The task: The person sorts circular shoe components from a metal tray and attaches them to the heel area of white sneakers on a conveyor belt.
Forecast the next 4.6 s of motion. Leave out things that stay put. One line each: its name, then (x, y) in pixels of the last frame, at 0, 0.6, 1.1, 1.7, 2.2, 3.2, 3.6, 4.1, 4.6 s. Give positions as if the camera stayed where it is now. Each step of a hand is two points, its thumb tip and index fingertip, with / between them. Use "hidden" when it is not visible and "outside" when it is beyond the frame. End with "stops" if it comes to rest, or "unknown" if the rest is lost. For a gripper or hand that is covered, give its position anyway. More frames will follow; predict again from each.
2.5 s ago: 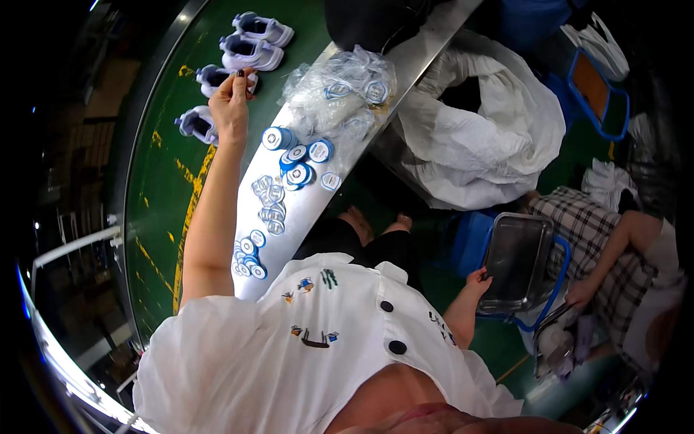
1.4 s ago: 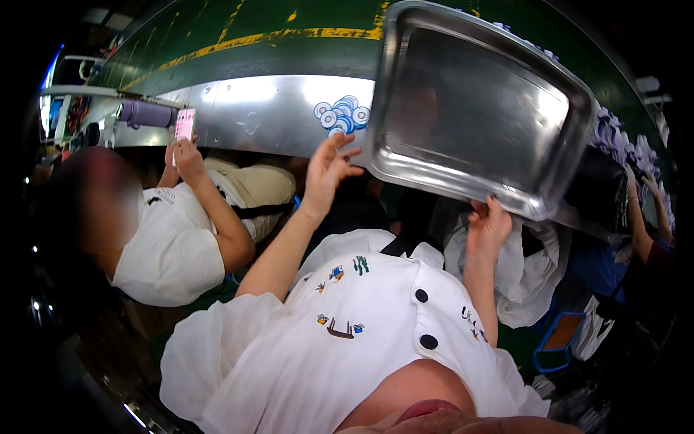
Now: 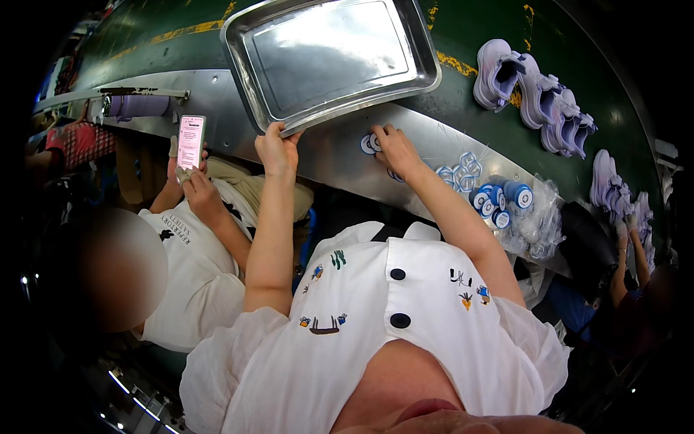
rectangular metal tray: (331, 56) (337, 75) (354, 108) (365, 266) (380, 252) (386, 220) (381, 237) (385, 237) (388, 239)
bunch of round blue-rimmed tags: (374, 144) (421, 112) (398, 228) stops
bunch of round blue-rimmed tags: hidden (407, 172) (407, 172) (415, 159) (405, 147) (399, 204) stops
left hand: (280, 122)/(282, 114) (297, 134)/(296, 126) (310, 175)/(312, 166) (354, 325)/(344, 318) (369, 298)/(365, 293) (377, 266)/(373, 261) (374, 277)/(369, 273) stops
right hand: (380, 155)/(375, 130) (405, 111)/(410, 89) (487, 127)/(489, 118) (431, 184)/(428, 167) (382, 179)/(382, 157) (408, 241)/(399, 235) (429, 190)/(427, 188) (408, 167)/(405, 159) (398, 166)/(395, 163)

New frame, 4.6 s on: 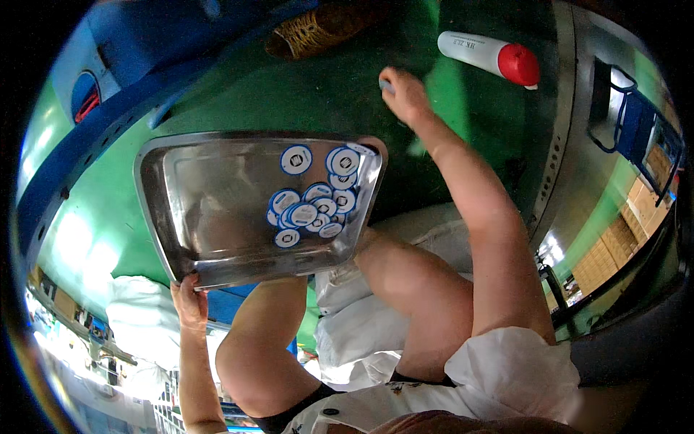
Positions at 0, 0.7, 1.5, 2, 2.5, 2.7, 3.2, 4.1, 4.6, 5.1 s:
rectangular metal tray: (260, 206) (263, 203) (260, 221) (392, 293) (432, 329) (436, 348) (456, 359) (450, 369) (345, 358) (235, 394)
short stacks of round blue tags: hidden hidden hidden (591, 339) (549, 315) (465, 372) (457, 361) hidden hidden hidden
tall stack of round blue tags: (598, 387) (598, 387) (598, 387) (598, 387) (598, 387) (598, 387) (612, 397) hidden hidden hidden
left hand: (193, 276)/(187, 262) (202, 270)/(198, 256) (183, 310)/(177, 280) (244, 355)/(229, 321) (305, 393)/(295, 359) (312, 413)/(308, 382) (341, 425)/(337, 398) (324, 432)/(332, 406) (161, 414)/(147, 388) unknown
right hand: (388, 83)/(388, 73) outside/(429, 1) (350, 371)/(352, 360) (592, 416)/(612, 411) (577, 418)/(600, 405) outside (608, 392)/(627, 355) unknown

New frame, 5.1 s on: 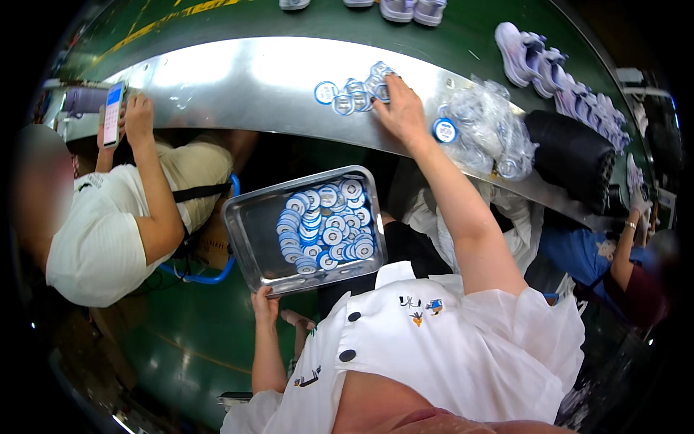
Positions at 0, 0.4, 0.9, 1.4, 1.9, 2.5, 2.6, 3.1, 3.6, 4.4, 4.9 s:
rectangular metal tray: (306, 230) (305, 187) (250, 115) (263, 89) (267, 104) (264, 105) (266, 106) (275, 97) (289, 92) (304, 92) (304, 93)
clear bag of plastic fasteners: (493, 125) (493, 125) (493, 125) (493, 125) (493, 125) (493, 125) (493, 125) (493, 125) (493, 125) (487, 112) (512, 110)
bunch of shield-shaped tags: (365, 91) (365, 91) (378, 85) (399, 102) (412, 106) (400, 113) (400, 112) (407, 98) (502, 150) (483, 152) (518, 159)
left hand: (267, 287)/(264, 279) (258, 257)/(258, 249) (215, 217)/(212, 215) (207, 169)/(208, 164) (198, 155)/(202, 151) (191, 151)/(195, 147) (192, 150)/(196, 145) (198, 138)/(200, 134) (206, 133)/(209, 128) (221, 137)/(223, 134) (223, 135)/(226, 129)
right hand: (379, 99)/(390, 77) (419, 142)/(411, 138) (332, 97)/(345, 64) (372, 123)/(369, 98) (383, 115)/(417, 89) (385, 115)/(400, 106) (387, 108)/(402, 106) (399, 86)/(413, 90) (513, 135)/(516, 150) (478, 133)/(498, 140) (518, 132)/(520, 136)

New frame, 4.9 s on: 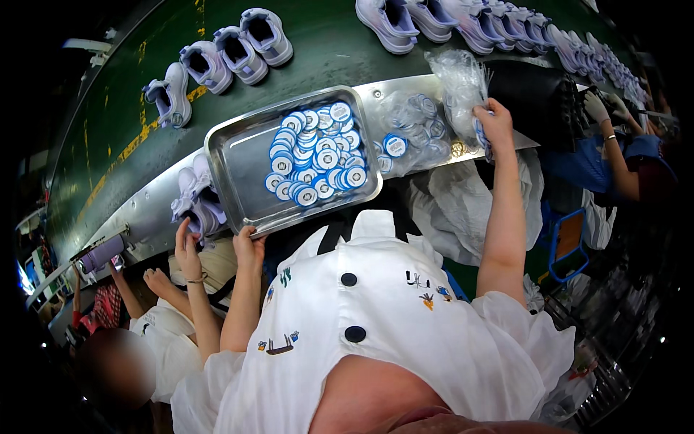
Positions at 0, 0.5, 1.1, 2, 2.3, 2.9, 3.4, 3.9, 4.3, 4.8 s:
rectangular metal tray: (293, 161) (299, 162) (307, 161) (305, 158) (305, 159) (307, 159) (310, 158) (312, 159) (309, 159) (379, 122)
clear bag of plastic fasteners: (461, 92) (335, 100) (324, 173) (434, 134) stops
clear bag of tags: (418, 130) (418, 130) (418, 130) (417, 118) (425, 126) (446, 103) (314, 135) (409, 88) stops
bunch of shield-shaped tags: (483, 132) (403, 130) (382, 149) hidden hidden hidden hidden hidden hidden hidden
left hand: (252, 227)/(250, 220) (258, 224)/(258, 216) (266, 223)/(267, 221) (264, 222)/(263, 221) (261, 224)/(261, 220) (265, 222)/(264, 217) (268, 222)/(266, 216) (269, 222)/(268, 218) (268, 226)/(268, 220) (318, 179)/(317, 170)
right hand: (474, 109)/(477, 108) (393, 134)/(399, 124) (365, 163)/(362, 162) (409, 135)/(425, 116) (440, 119)/(441, 117) (473, 98)/(468, 98) (323, 160)/(321, 147) (399, 147)/(398, 117) (407, 143)/(410, 129) (459, 139)/(460, 129)

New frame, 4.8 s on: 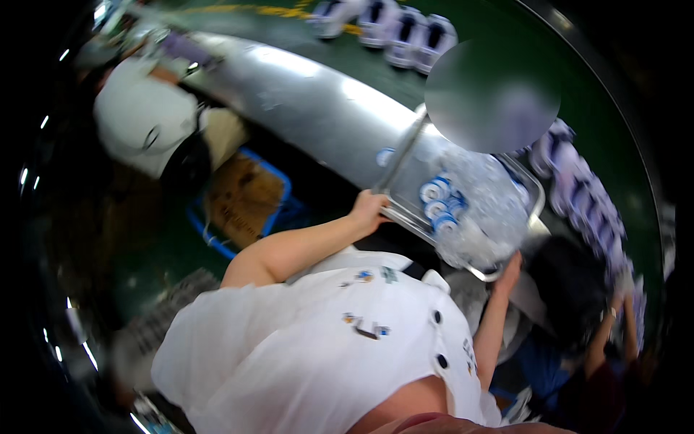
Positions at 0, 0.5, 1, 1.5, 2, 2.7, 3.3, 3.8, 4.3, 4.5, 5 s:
rectangular metal tray: (461, 195) (471, 202) (488, 210) stops
white and lavender sneaker with tag: (334, 14) (334, 14) (334, 14) (334, 14) (334, 14) (334, 14) outside (307, 2) (313, 0) (332, 1) (415, 30)
white and lavender sneaker: (377, 23) (377, 23) (377, 23) (377, 23) (377, 23) (377, 7) (449, 36) stops
white and lavender sneaker: (407, 38) (407, 38) (407, 38) (407, 38) (407, 38) (401, 29) (468, 62) stops
white and lavender sneaker: (436, 41) (436, 41) (436, 41) (436, 41) (436, 41) (429, 36) (494, 78) stops
left hand: (388, 203)/(391, 195) (397, 203)/(400, 199) (414, 206)/(404, 215) (406, 199)/(422, 203) (390, 136)/(407, 128) (392, 35)/(390, 16) outside (303, 0)/outside (307, 5)/outside (332, 9)/outside (404, 32)/(392, 9)
right hand: (506, 253)/(511, 246) (513, 263)/(531, 258) (512, 227)/(524, 217) (524, 229)/(534, 210) (489, 166)/(474, 166) (439, 183)/(429, 182) (457, 201)/(459, 189) (459, 247)/(465, 234) (455, 240)/(458, 220) (453, 233)/(458, 217) (462, 230)/(469, 215)

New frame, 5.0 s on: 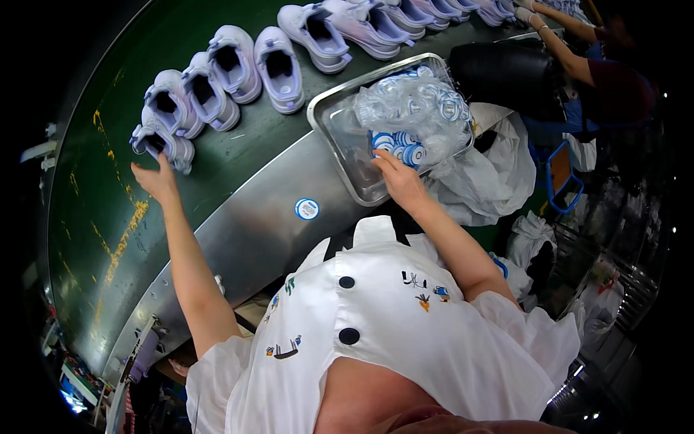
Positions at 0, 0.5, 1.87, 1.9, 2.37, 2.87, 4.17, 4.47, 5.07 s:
rectangular metal tray: (390, 128) (389, 126) (404, 120) stops
single round blue-rimmed tag: hidden hidden (390, 140) (389, 140) (379, 131) (269, 184) (221, 223) (216, 221) (208, 148)
shield-shaped tag with plastic loop: hidden hidden hidden hidden hidden (306, 168) hidden (250, 233) hidden
left hand: (163, 152)/(135, 159) (344, 164)/(351, 155) (390, 145)/(388, 145) (389, 145)/(387, 146) (362, 141)/(367, 133) (258, 187)/(246, 171) (211, 213)/(213, 201) (205, 210)/(198, 197) (204, 153)/(203, 146)
right hand: (389, 169)/(378, 159) (439, 63)/(441, 59) (490, 71)/(484, 68) (489, 70)/(483, 68) (481, 57)/(474, 52) (307, 59)/(293, 68) (222, 216)/(223, 209) (210, 213)/(210, 214) (227, 130)/(227, 128)

